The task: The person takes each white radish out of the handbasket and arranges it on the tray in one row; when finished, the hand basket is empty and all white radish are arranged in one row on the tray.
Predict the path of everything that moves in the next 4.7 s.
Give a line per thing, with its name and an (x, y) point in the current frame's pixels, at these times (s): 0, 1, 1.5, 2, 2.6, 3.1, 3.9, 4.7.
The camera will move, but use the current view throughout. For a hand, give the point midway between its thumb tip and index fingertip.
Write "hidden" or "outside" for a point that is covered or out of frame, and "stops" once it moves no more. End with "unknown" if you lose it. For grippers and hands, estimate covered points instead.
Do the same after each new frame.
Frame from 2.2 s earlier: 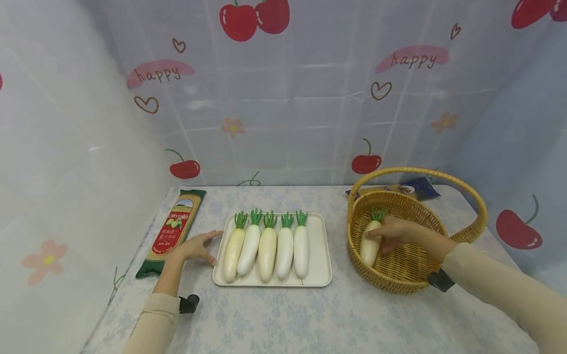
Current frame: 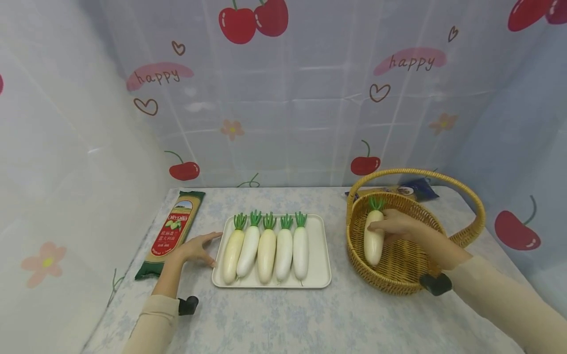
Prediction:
white radish with green top: (374, 237) (379, 243) (379, 253) (359, 263) (330, 267) (313, 261) (315, 249) (316, 248)
right hand: (376, 223) (387, 223) (387, 232) (365, 242) (334, 247) (316, 242) (321, 233) (321, 234)

